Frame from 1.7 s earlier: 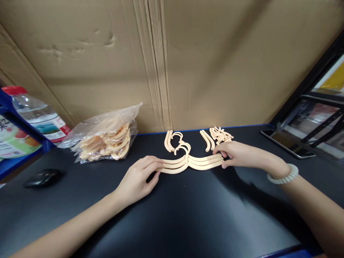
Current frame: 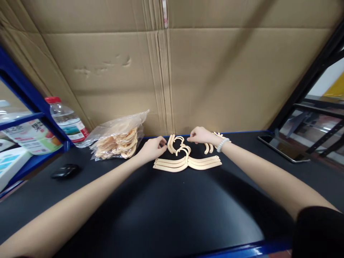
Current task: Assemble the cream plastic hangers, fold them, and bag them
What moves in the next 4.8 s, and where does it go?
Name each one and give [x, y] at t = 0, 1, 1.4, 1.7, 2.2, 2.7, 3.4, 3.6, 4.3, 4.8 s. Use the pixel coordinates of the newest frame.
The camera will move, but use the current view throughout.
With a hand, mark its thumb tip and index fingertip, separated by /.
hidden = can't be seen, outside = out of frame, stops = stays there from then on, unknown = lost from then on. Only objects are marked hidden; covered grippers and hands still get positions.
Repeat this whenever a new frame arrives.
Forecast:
cream plastic hanger arm: [169, 144] [162, 145] [168, 156] [165, 166] [168, 174] [169, 178] [168, 172] [169, 173] [167, 168] [164, 167]
cream plastic hanger hook: [181, 138] [188, 131] [201, 143] [196, 162] [196, 163] [195, 163] [198, 163] [194, 165] [180, 164] [198, 170]
left hand: [166, 147]/[166, 145] [169, 140]/[167, 137] [167, 148]/[169, 150] [167, 162]/[166, 163] [173, 180]/[171, 175] [174, 184]/[173, 179] [175, 175]/[167, 171] [176, 174]/[169, 169] [182, 177]/[179, 178] [179, 174]/[180, 176]
right hand: [188, 141]/[193, 144] [186, 134]/[191, 138] [195, 156]/[199, 155] [192, 171]/[195, 169] [191, 175]/[189, 177] [189, 178]/[192, 179] [189, 176]/[192, 177] [188, 176]/[189, 179] [207, 148]/[205, 149] [209, 140]/[204, 141]

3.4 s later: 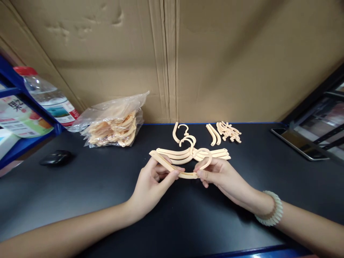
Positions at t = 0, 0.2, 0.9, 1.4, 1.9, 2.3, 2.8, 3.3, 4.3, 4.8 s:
cream plastic hanger arm: [171, 168] [172, 169] [170, 163] [167, 162] [165, 163] [165, 163] stops
cream plastic hanger hook: [207, 158] [202, 160] [185, 158] [207, 166] [196, 157] [192, 158] [195, 161] [182, 162] [199, 166] [194, 163]
cream plastic hanger arm: [212, 135] [212, 135] [212, 134] [214, 131] [205, 135] [196, 141] [201, 152] [199, 159] [203, 160] [199, 157]
left hand: [179, 170]/[170, 165] [181, 170]/[172, 162] [188, 174]/[184, 173] [185, 170]/[184, 171] [185, 172]/[182, 173] [187, 174]/[183, 174] [191, 179]/[185, 176] [190, 179]/[183, 176] [192, 183]/[188, 180] [191, 181]/[187, 177]
right hand: [196, 173]/[198, 173] [195, 173]/[195, 175] [216, 140]/[213, 141] [220, 130]/[214, 131] [214, 146]/[211, 144] [204, 160]/[199, 145] [196, 172]/[193, 166] [193, 178]/[192, 173] [193, 178]/[192, 174] [192, 181]/[194, 177]

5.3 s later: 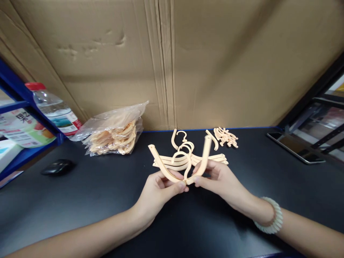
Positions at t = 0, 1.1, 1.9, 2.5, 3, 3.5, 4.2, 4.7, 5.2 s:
cream plastic hanger arm: [164, 170] [174, 173] [172, 168] [170, 169] stops
cream plastic hanger hook: [188, 161] [193, 156] [191, 150] [192, 150] [192, 150] [192, 150] hidden hidden hidden
cream plastic hanger arm: [205, 161] [209, 171] [208, 166] [216, 169] stops
cream plastic hanger arm: [173, 140] [173, 140] [173, 140] [173, 140] [170, 138] [174, 157] [169, 169] [171, 171] [171, 172]
cream plastic hanger hook: [184, 135] [184, 135] [184, 135] [184, 135] [182, 131] [198, 133] [203, 151] [200, 154] [203, 155]
left hand: [187, 184]/[183, 182] [162, 174]/[168, 175] [162, 169]/[168, 168] [165, 151]/[167, 149] [173, 136]/[170, 133] [179, 156]/[175, 155] [175, 171]/[172, 170] [179, 173]/[176, 174] [180, 172]/[175, 168]
right hand: [194, 179]/[196, 175] [214, 171]/[218, 172] [213, 165]/[214, 165] [201, 142]/[203, 145] [179, 132]/[183, 134] [196, 138]/[205, 145] [197, 168]/[195, 170] [193, 172]/[195, 172] [193, 171]/[196, 172]

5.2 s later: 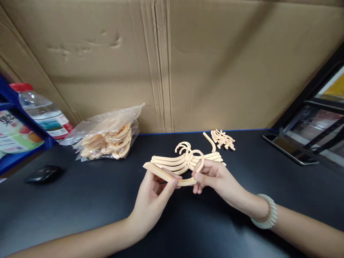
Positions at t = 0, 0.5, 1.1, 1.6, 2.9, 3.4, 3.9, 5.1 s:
cream plastic hanger arm: [218, 166] [218, 166] [218, 166] [218, 166] [218, 166] [218, 166] [218, 166] [205, 170]
cream plastic hanger arm: [168, 178] [171, 176] [164, 170] [164, 170] [164, 177] [162, 178] [162, 172] [172, 178]
cream plastic hanger hook: [201, 161] [191, 171] [187, 164] [186, 163] [180, 179] [176, 182] [190, 166] [189, 158]
cream plastic hanger arm: [211, 141] [211, 141] [211, 140] [193, 141] [198, 164] [196, 175] [209, 172] [206, 174]
left hand: [178, 178]/[172, 173] [192, 192]/[182, 185] [187, 184]/[185, 182] [186, 181]/[184, 180] [191, 191]/[187, 193] [189, 192]/[184, 192] [186, 184]/[179, 182] [161, 176]/[162, 179]
right hand: [191, 176]/[194, 177] [188, 184]/[189, 183] [214, 146]/[211, 150] [208, 150]/[202, 150] [189, 185]/[187, 187] [187, 191]/[185, 192] [189, 190]/[192, 187] [215, 175]/[218, 175]

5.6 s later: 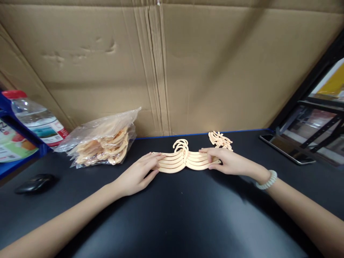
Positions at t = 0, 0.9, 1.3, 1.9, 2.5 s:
left hand: [158, 171]/[166, 164] [160, 172]/[165, 165] [160, 172]/[166, 166] [159, 172]/[165, 166] [170, 182]/[170, 155]

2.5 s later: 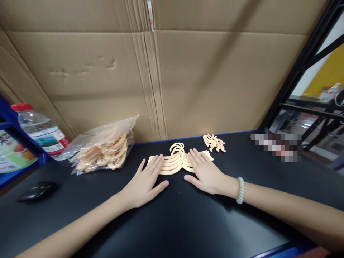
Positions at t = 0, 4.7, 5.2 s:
right hand: [185, 177]/[187, 155] [264, 172]/[255, 174] [268, 178]/[263, 185]

